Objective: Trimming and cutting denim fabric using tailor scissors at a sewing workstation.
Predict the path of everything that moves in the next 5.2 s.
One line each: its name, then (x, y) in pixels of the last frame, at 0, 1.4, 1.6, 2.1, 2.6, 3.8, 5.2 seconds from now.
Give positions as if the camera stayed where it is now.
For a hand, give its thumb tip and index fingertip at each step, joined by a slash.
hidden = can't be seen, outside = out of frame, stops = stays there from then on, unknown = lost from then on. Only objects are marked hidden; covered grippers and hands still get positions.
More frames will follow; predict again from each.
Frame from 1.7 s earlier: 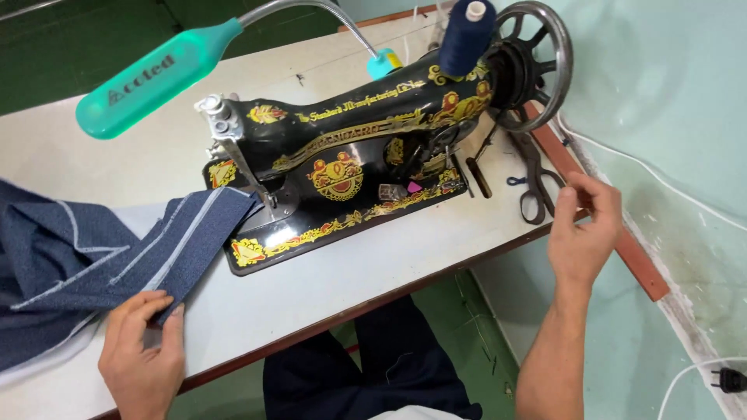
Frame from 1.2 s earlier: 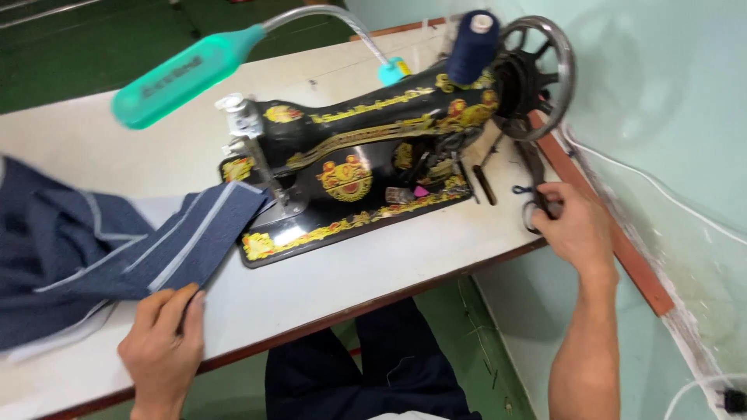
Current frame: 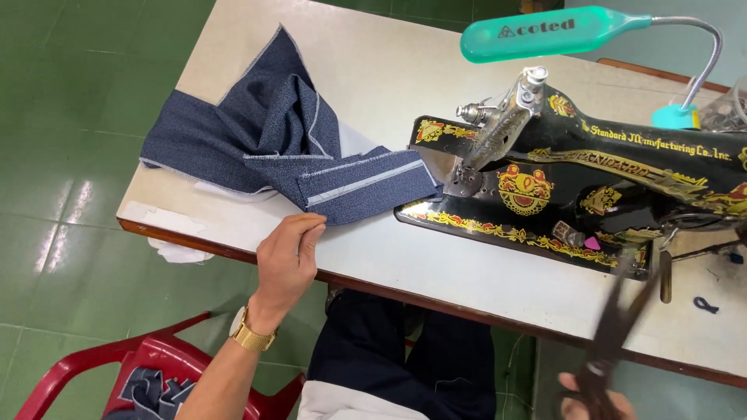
dark blue denim piece with white strips: (286, 152) (273, 169) (281, 169) (284, 168) (284, 175) (418, 374) (509, 287)
large dark metal tailor scissors: (606, 342) (439, 309) (427, 329) (411, 322) (487, 262) (361, 181) (361, 181)
left hand: (317, 230)/(319, 223) (320, 249)/(325, 245) (328, 241)/(339, 239) (335, 246)/(345, 248) (380, 245)/(362, 208) outside (517, 280)/(521, 236)
right hand: (587, 353)/(550, 343) (488, 355)/(435, 330) (486, 371)/(429, 351) (454, 377)/(419, 346) (493, 326)/(488, 284) (450, 200)/(448, 189) (574, 231)/(556, 217)

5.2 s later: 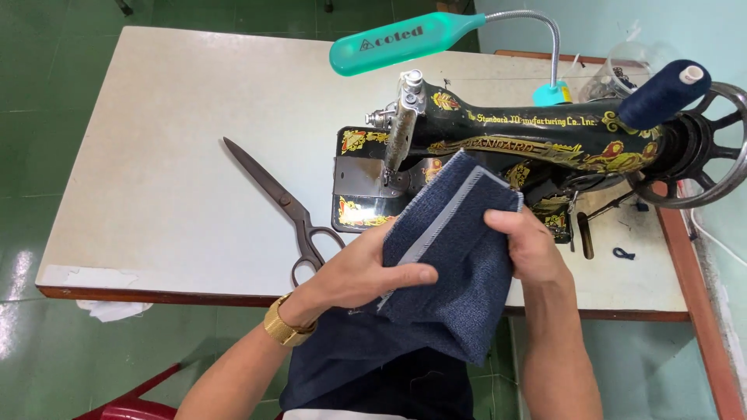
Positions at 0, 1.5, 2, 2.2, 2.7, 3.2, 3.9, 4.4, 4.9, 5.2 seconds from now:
dark blue denim piece with white strips: (438, 274) (408, 281) (416, 295) (410, 294) (410, 295) (413, 299) (416, 296) (412, 297) stops
left hand: (432, 267)/(435, 225) (405, 243)/(408, 245) (417, 260)/(424, 246) (399, 246)/(398, 217) (394, 243)/(417, 234) (416, 258)/(416, 251) (426, 281)/(412, 250) (410, 264)/(413, 270) (402, 263)/(428, 244) (400, 270)/(423, 240)
right hand: (488, 211)/(472, 201) (429, 243)/(424, 228) (437, 258)/(426, 221) (418, 260)/(421, 226) (431, 271)/(434, 226) (434, 278)/(434, 236) (425, 263)/(419, 232) (431, 265)/(431, 232) (423, 271)/(415, 237) (425, 266)/(419, 233)

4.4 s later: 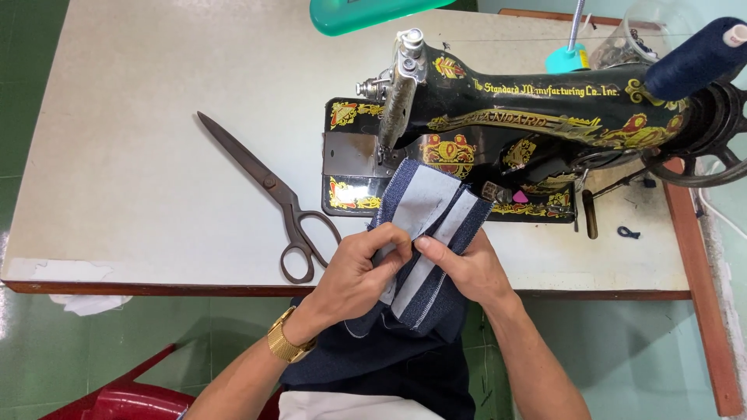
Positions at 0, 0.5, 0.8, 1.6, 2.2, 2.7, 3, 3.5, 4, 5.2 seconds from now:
dark blue denim piece with white strips: (409, 286) (408, 286) (407, 286) (409, 285) (409, 287) (402, 294) (402, 301) (404, 301) (389, 304) (439, 245)
left hand: (407, 252)/(411, 259) (399, 253)/(427, 232) (397, 259)/(422, 227) (397, 249)/(421, 224) (401, 248)/(415, 235) (398, 246)/(410, 233) (401, 245)/(414, 232) (412, 241)/(414, 215) (415, 228)/(412, 235) (426, 237)/(425, 236)
right hand: (428, 251)/(428, 214) (421, 258)/(412, 222) (423, 253)/(416, 217) (429, 246)/(419, 218) (428, 226)/(424, 242) (405, 255)/(412, 228) (411, 247)/(417, 237) (423, 246)/(428, 239) (424, 265)/(427, 246) (468, 229)/(449, 217)

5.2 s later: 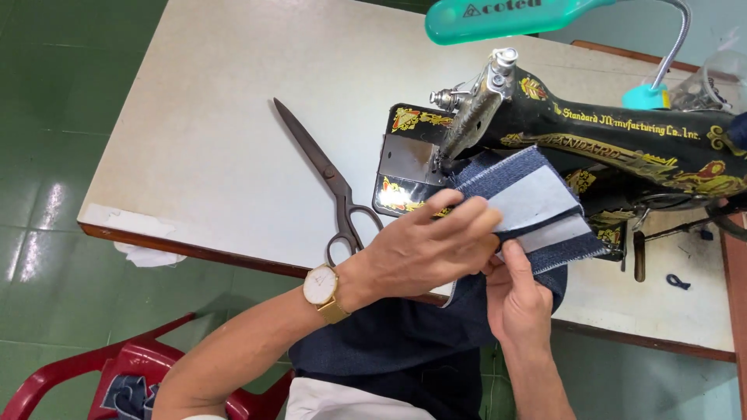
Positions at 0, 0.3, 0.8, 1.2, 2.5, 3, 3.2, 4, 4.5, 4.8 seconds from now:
large dark metal tailor scissors: (329, 174) (329, 174) (325, 170) (388, 242) (381, 275) (388, 274) (389, 274) (387, 272) (390, 265) (387, 265)
left hand: (481, 245)/(478, 244) (340, 143)/(296, 109) (317, 130)/(306, 112) (437, 222)/(441, 209) (455, 247)/(445, 236) (467, 244)/(454, 230) (465, 244)/(454, 236) (468, 245)/(446, 250) (467, 240)/(444, 250) (469, 238)/(441, 249)
right hand: (511, 247)/(493, 233) (512, 224)/(493, 232) (502, 220)/(479, 221) (507, 224)/(484, 220) (502, 225)/(483, 222) (506, 224)/(488, 219) (503, 227)/(482, 222) (497, 232)/(479, 232) stops

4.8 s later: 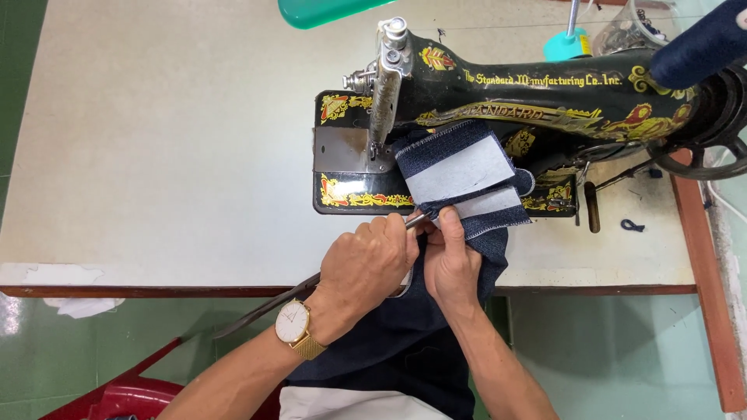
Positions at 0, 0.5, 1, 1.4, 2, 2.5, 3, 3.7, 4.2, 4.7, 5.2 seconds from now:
dark blue denim piece with white strips: (430, 243) (430, 245) (427, 243) (428, 244) (431, 246) (452, 288) (418, 323) (408, 299) (419, 301) (405, 303) (398, 301)
large dark metal tailor scissors: (327, 273) (322, 273) (322, 274) (301, 277) (254, 194) (270, 193) stops
left hand: (413, 226)/(389, 241) (411, 228)/(388, 243) (410, 231)/(388, 242) (387, 228)/(366, 240) (349, 211)/(338, 204) (389, 271)/(390, 227) (405, 307)/(392, 319) (370, 256)/(384, 242) (392, 267)/(401, 260) (391, 247)/(404, 241) (387, 252)/(404, 247)
right hand: (443, 210)/(427, 210) (444, 211)/(424, 218) (445, 209)/(427, 216) (455, 204)/(427, 211) (493, 228)/(467, 231) (522, 314)/(495, 300) (543, 390)/(493, 415) (465, 265)/(438, 235) (428, 255)/(443, 201) (457, 269)/(468, 201) (450, 282)/(443, 251)

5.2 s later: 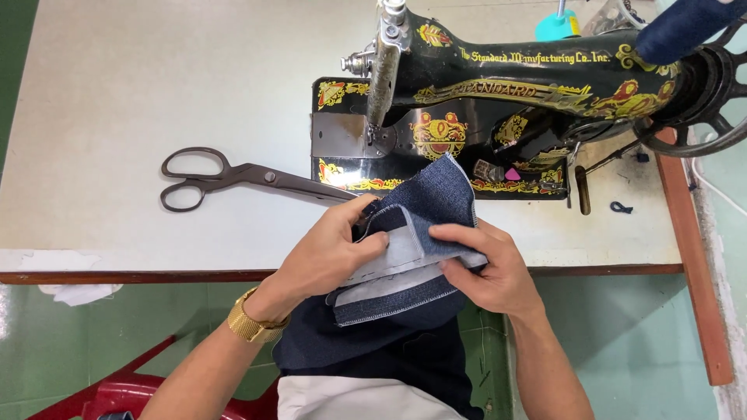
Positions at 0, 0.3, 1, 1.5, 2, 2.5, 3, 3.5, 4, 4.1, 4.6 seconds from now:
dark blue denim piece with white strips: (397, 280) (394, 280) (399, 286) (400, 281) (399, 281) (394, 280) (385, 277) (378, 276) (382, 268) (386, 269) (391, 267)
large dark metal tailor scissors: (270, 176) (270, 176) (270, 176) (270, 176) (270, 176) (270, 176) (270, 176) (270, 176) (255, 176) (259, 179) (218, 212)
left hand: (386, 230)/(402, 225) (398, 240)/(406, 222) (407, 250)/(411, 246) (415, 253)/(418, 249) (422, 249)/(417, 255) (414, 245)/(400, 257) (412, 248)/(406, 239) (407, 251)/(411, 230) (336, 210)/(341, 170) (301, 210)/(321, 175) (285, 197)/(299, 178)
right hand: (447, 263)/(439, 231) (436, 264)/(448, 209) (429, 255)/(446, 200) (432, 260)/(465, 193) (425, 258)/(426, 242) (419, 253)/(420, 243) (429, 262)/(428, 260) (433, 265)/(424, 256) (445, 236)/(439, 218) (444, 235)/(439, 216) (451, 240)/(448, 214)

